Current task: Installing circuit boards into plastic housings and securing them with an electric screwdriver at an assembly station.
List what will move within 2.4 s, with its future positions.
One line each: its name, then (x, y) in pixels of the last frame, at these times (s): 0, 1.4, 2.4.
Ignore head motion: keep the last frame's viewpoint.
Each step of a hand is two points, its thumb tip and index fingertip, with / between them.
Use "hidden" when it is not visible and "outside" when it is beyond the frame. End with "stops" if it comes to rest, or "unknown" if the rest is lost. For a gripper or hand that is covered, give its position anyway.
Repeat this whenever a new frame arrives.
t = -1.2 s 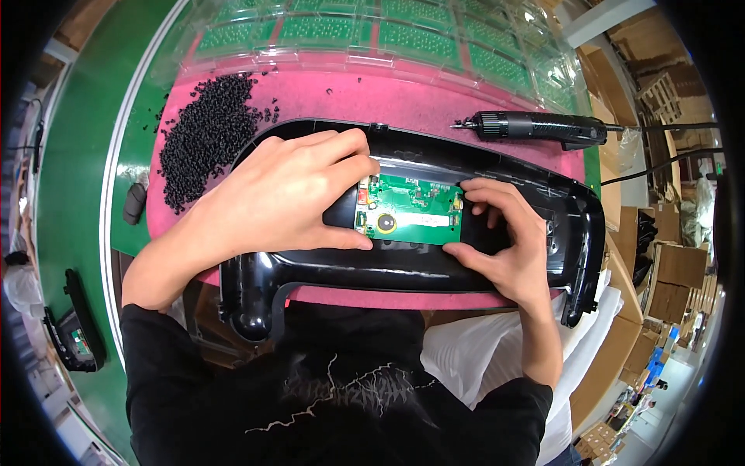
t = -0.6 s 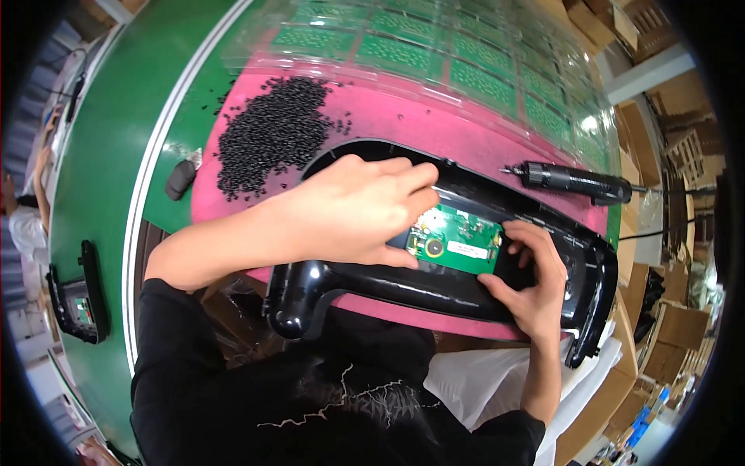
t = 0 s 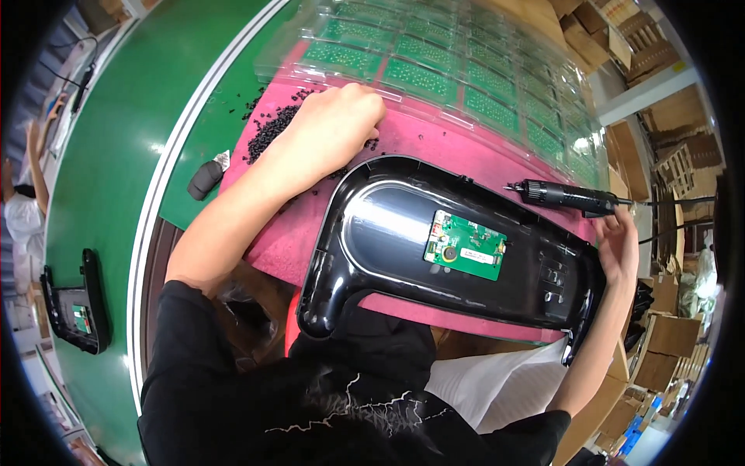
black electric screwdriver: (567, 198) (563, 200) (587, 227)
left hand: (367, 129)/(364, 122) (423, 199)/(428, 181) (426, 218)/(420, 212)
right hand: (619, 211)/(612, 207) (648, 219)/(621, 151) (640, 215)/(599, 182)

